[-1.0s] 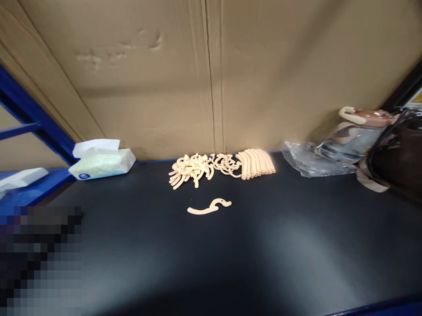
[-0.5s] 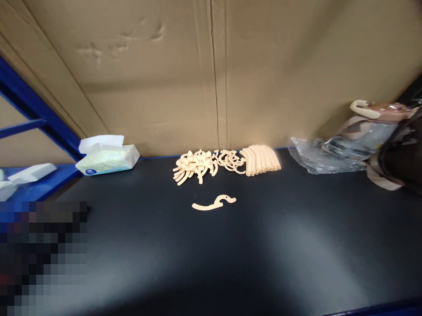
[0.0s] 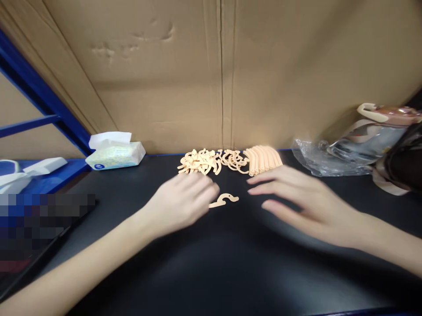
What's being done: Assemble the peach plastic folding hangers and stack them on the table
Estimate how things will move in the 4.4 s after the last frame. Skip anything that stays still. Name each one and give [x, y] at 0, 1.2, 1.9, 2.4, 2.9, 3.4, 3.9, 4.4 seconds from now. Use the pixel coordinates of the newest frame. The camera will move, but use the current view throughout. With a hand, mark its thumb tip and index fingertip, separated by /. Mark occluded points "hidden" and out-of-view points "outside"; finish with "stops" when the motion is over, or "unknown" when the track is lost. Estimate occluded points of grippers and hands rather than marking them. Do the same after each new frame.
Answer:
small peach notched hanger clip: hidden [197, 167] [240, 199] [233, 200] [232, 196] [229, 202] [228, 215] [217, 202]
left hand: [209, 200]/[212, 197] [197, 169]/[196, 170] [239, 233]/[248, 227] [218, 197]/[225, 193] [214, 193]/[217, 191] [225, 205]/[229, 207] [231, 228]/[222, 226] [213, 207]/[212, 209]
right hand: [268, 206]/[252, 195] [247, 203]/[236, 190] [243, 230]/[234, 207] [248, 213]/[232, 204] [243, 204]/[238, 195] [246, 204]/[242, 203] [249, 207]/[244, 209] [245, 210]/[238, 203]

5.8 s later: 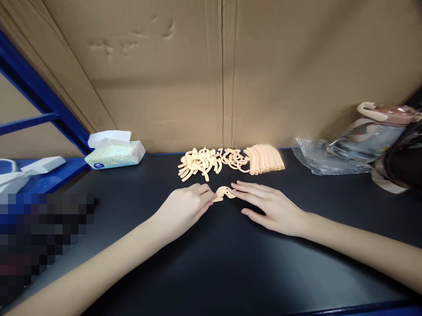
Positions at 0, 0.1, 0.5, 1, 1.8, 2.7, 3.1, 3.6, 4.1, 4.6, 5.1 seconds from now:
small peach notched hanger clip: [218, 193] [218, 192] [213, 185] [214, 184] [229, 195] stops
small peach notched hanger clip: [218, 197] [218, 196] [212, 189] [214, 189] [229, 199] stops
peach plastic hanger hook: hidden hidden hidden hidden hidden hidden hidden hidden [244, 164] [233, 159] [231, 211]
left hand: [212, 200]/[214, 202] [211, 199]/[214, 201] [206, 194]/[211, 192] [206, 196]/[212, 191] [223, 211]/[229, 201] [214, 201]/[220, 198] [214, 201]/[220, 199] [214, 198]/[216, 194] [193, 187]/[191, 197] [192, 187]/[192, 196] [223, 192]/[224, 190]
right hand: [245, 210]/[230, 193] [245, 210]/[230, 194] [246, 210]/[234, 202] [246, 210]/[235, 203] [246, 198]/[241, 195] [246, 199]/[240, 197] [246, 198]/[241, 197] [246, 197]/[241, 193] [246, 159]/[246, 162] [237, 154]/[239, 160] [237, 216]/[244, 222]

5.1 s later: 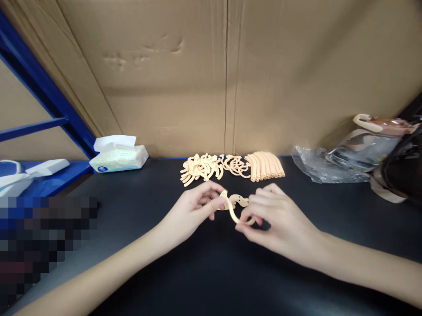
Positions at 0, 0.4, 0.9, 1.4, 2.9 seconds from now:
peach plastic hanger hook: [234, 217] [216, 241] [216, 248] [212, 243] [211, 241]
long peach curved hanger arm: hidden hidden hidden [276, 163] [259, 209]
long peach curved hanger arm: hidden hidden hidden [279, 162] [259, 204]
left hand: [227, 198]/[228, 196] [225, 214]/[221, 218] [220, 221]/[219, 225] [216, 217]/[216, 218] [210, 203]/[210, 209]
right hand: [240, 222]/[247, 228] [242, 200]/[244, 203] [267, 154]/[270, 154] [272, 157]/[274, 156] [258, 213]/[248, 208]

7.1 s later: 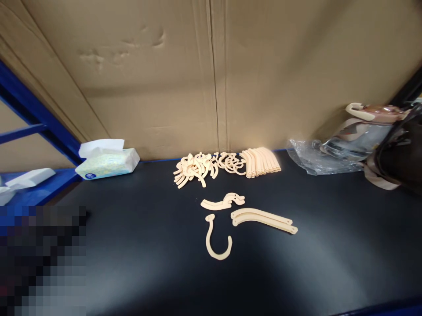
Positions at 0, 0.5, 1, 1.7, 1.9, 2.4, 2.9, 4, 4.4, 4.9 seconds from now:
peach plastic hanger hook: [208, 241] [212, 240] [220, 228] [225, 234] [230, 236] [233, 237] [229, 211] [251, 191] stops
long peach curved hanger arm: [264, 220] [264, 220] [264, 215] [262, 221] [252, 218] [252, 218] [252, 218] [252, 218] [251, 222] [252, 248]

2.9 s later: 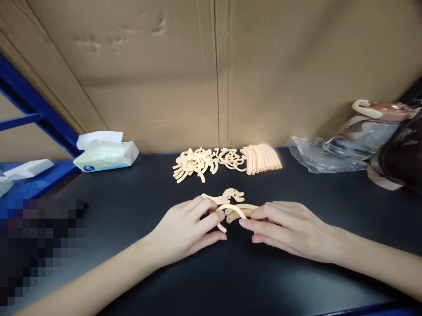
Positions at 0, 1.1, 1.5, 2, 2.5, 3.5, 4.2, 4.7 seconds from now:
peach plastic hanger hook: [228, 207] [251, 188] [249, 190] [250, 190] [249, 191] [244, 179] [247, 186] [247, 184]
long peach curved hanger arm: [249, 213] [249, 213] [250, 219] [250, 245] [205, 243] [205, 220] [209, 216] [214, 208]
left hand: [223, 230]/[220, 220] [219, 225]/[229, 208] [225, 232]/[226, 227] [216, 227]/[222, 224] [219, 234]/[208, 228] [222, 220]/[222, 223] [220, 219]/[229, 214] [227, 216]/[236, 212]
right hand: [257, 236]/[244, 224] [255, 227]/[248, 202] [254, 225]/[245, 200] [253, 228]/[246, 202] [253, 228]/[246, 201] [245, 187]/[243, 185] [246, 198]/[237, 185] [247, 195]/[240, 186]

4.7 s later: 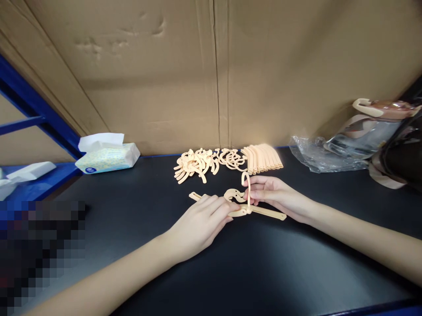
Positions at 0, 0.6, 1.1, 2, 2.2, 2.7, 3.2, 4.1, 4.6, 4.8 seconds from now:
peach plastic hanger hook: [249, 183] [249, 183] [251, 183] [230, 183] [216, 182] [212, 184] [223, 183] [231, 191] [233, 195] [235, 194]
long peach curved hanger arm: [216, 208] [215, 207] [214, 210] [207, 236] [200, 238] [194, 238] [195, 236] [198, 245] [200, 248] [203, 247]
long peach curved hanger arm: [259, 210] [259, 210] [259, 210] [256, 209] [256, 210] [255, 209] [254, 220] [253, 224] stops
left hand: [229, 217]/[238, 213] [230, 216]/[238, 212] [231, 217]/[240, 212] [236, 222]/[231, 220] [231, 207]/[223, 215] [226, 206]/[222, 215] [227, 202]/[233, 201] [231, 212]/[238, 210] [233, 218]/[237, 220] [236, 221]/[236, 225]
right hand: [249, 195]/[241, 187] [247, 195]/[247, 190] [247, 194]/[251, 191] [246, 210]/[252, 203] [248, 211]/[252, 208] [249, 208]/[249, 212] [244, 223]/[254, 224] [245, 229]/[253, 226] stops

